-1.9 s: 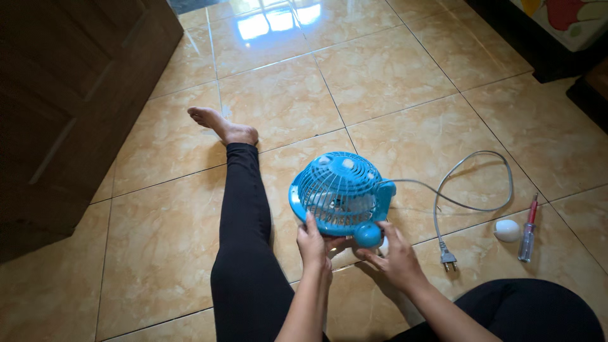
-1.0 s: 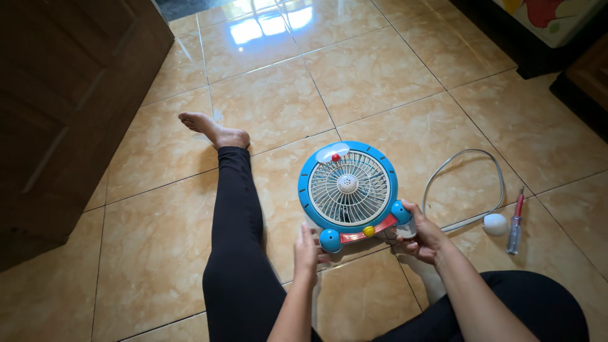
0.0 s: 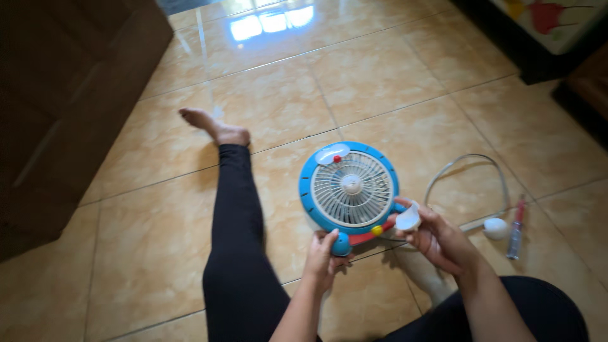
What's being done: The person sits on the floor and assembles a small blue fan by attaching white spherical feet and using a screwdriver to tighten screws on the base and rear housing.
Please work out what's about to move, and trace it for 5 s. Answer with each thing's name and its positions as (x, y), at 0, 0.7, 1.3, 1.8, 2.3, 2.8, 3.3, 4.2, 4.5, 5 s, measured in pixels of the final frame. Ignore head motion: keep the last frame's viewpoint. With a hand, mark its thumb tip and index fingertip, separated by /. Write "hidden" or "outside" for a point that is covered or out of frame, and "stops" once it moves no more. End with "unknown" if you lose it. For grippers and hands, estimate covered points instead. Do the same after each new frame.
small blue fan: (350, 190) (350, 186) (349, 187) (350, 187) (350, 186) (351, 189) (355, 187) (353, 186) (355, 180) (356, 171)
white spherical foot cap: (408, 219) (345, 234) (343, 237) (343, 240) (342, 239) (342, 243) (343, 238) (349, 239) (354, 224) (365, 206)
left hand: (334, 232)/(333, 232) (329, 234)/(330, 228) (334, 230)/(332, 229) (335, 232)/(333, 229) (340, 233)/(334, 230) (340, 235)/(334, 232) (337, 231)/(337, 231) (341, 230)/(341, 233) (345, 215)/(347, 222) (357, 193)/(357, 206)
right hand: (422, 204)/(396, 201) (357, 234)/(350, 235) (352, 239)/(352, 241) (353, 233)/(354, 231) (356, 240)/(368, 248) (352, 240)/(352, 233) (350, 236)/(347, 234) (355, 229)/(344, 234) (363, 213)/(348, 221) (371, 193)/(358, 203)

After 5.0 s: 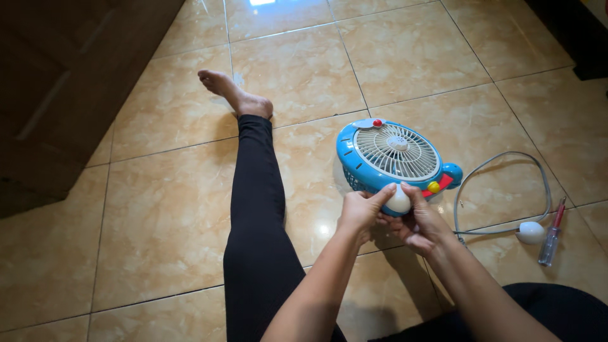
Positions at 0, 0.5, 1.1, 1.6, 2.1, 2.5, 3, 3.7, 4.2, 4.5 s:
small blue fan: (391, 161) (385, 159) (372, 158) (366, 158) (371, 156) (378, 151) (380, 161) (386, 162) stops
white spherical foot cap: (397, 199) (394, 198) (386, 183) (383, 182) (373, 188) (374, 198) (369, 213) (377, 215) (377, 214) (361, 206)
left hand: (392, 185)/(388, 199) (386, 184)/(388, 195) (384, 191)/(379, 185) (380, 188)/(377, 185) (375, 192)/(371, 187) (377, 199)/(375, 192) (379, 204)/(372, 204) (366, 209)/(383, 207) (366, 202)/(381, 200) (355, 193)/(361, 202)
right hand: (406, 186)/(388, 196) (418, 186)/(398, 196) (386, 199)/(382, 170) (388, 192)/(383, 170) (374, 203)/(375, 177) (377, 214)/(368, 186) (374, 226)/(379, 211) (368, 223)/(389, 200) (369, 231)/(388, 202) (482, 191)/(485, 183)

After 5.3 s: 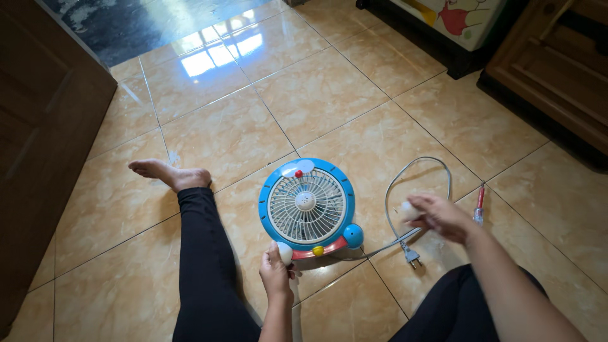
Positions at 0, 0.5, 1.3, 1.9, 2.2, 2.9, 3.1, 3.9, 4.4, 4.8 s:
small blue fan: (307, 206) (301, 204) (304, 204) (304, 205) (302, 205) (300, 204) (301, 204) (305, 203) (308, 203) (294, 214)
white spherical foot cap: (282, 253) (279, 254) (279, 254) (279, 254) (279, 254) (279, 254) (279, 254) (279, 254) (307, 254) hidden
white spherical foot cap: (410, 211) (364, 224) (350, 227) (356, 227) (360, 227) (354, 227) (354, 228) (354, 230) (348, 218) (302, 257)
left hand: (273, 243)/(283, 250) (324, 252)/(315, 243) (348, 251)/(337, 231) (340, 247)/(334, 228) (339, 246)/(333, 227) (338, 244)/(331, 226) (339, 244)/(332, 226) (342, 243)/(335, 227) (342, 249)/(334, 229) (321, 249)/(297, 252)
right hand: (414, 198)/(406, 202) (361, 224)/(355, 215) (352, 224)/(357, 220) (358, 228)/(355, 219) (364, 223)/(360, 218) (358, 228)/(355, 218) (356, 226)/(355, 218) (356, 225)/(349, 227) (345, 227)/(352, 208) (308, 271)/(314, 238)

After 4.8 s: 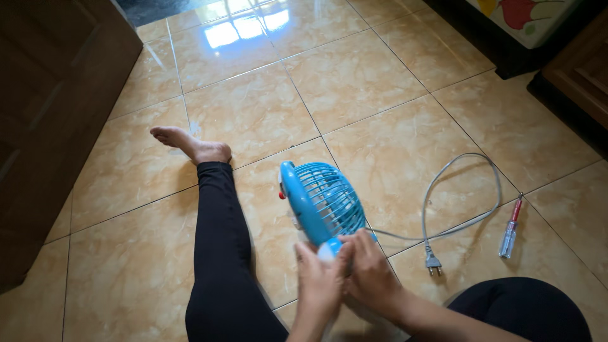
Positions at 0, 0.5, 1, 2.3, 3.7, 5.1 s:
small blue fan: (321, 204) (309, 211) stops
white spherical foot cap: (326, 253) (286, 258) hidden hidden hidden hidden
red screwdriver with clear handle: (510, 230) (510, 230) (510, 230) (510, 230) (452, 212) (302, 264)
left hand: (347, 246)/(318, 245) (301, 247)/(289, 251) (302, 254)/(308, 253) (311, 253)/(317, 248) stops
right hand: (330, 268)/(342, 234) (429, 201)/(427, 192) (427, 214)/(430, 207) (318, 268)/(317, 265) (465, 237)/(478, 220) (306, 260)/(329, 253)

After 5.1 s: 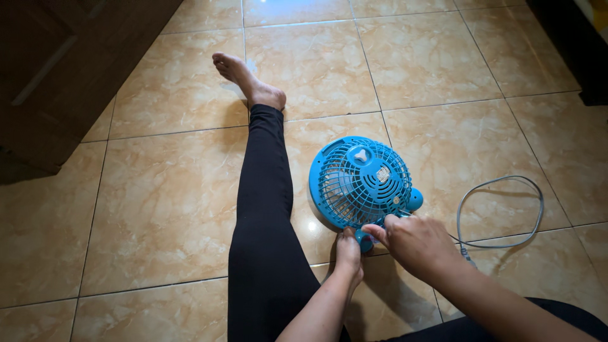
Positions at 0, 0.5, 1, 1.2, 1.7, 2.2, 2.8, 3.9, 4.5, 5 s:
red screwdriver with clear handle: (371, 237) (386, 235) (388, 234) (389, 231) (388, 232) (387, 239) (384, 236) (385, 240) (393, 235) (386, 239)
right hand: (369, 234)/(395, 234) (376, 240)/(396, 238) (384, 247)/(390, 240) (374, 235)/(397, 237) (372, 238)/(396, 238) (383, 241)/(397, 239) (381, 239)/(392, 234) (377, 241)/(393, 238) (377, 235)/(397, 237) (383, 239)/(394, 239)

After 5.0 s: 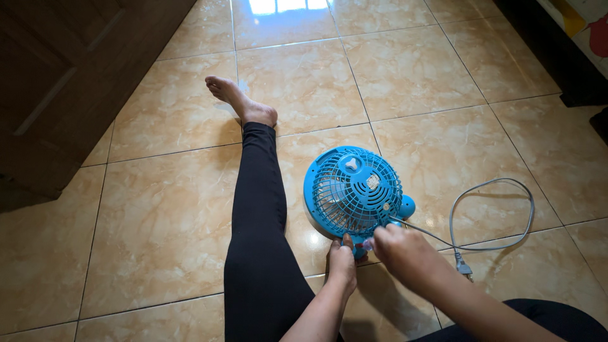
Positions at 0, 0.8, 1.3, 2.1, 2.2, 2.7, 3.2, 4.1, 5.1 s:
left hand: (346, 235)/(353, 233) (345, 233)/(353, 232) (346, 233)/(352, 231) (345, 233)/(352, 233) (345, 234)/(353, 234) (344, 233)/(350, 231) (345, 233)/(352, 233) (352, 244)/(349, 237) (359, 245)/(359, 239)
right hand: (371, 246)/(381, 245) (361, 237)/(380, 242) (380, 260)/(367, 243) (364, 245)/(377, 244) (362, 243)/(377, 241) (368, 257)/(365, 233) (373, 251)/(375, 250) (384, 246)/(368, 232) (362, 223)/(375, 231)

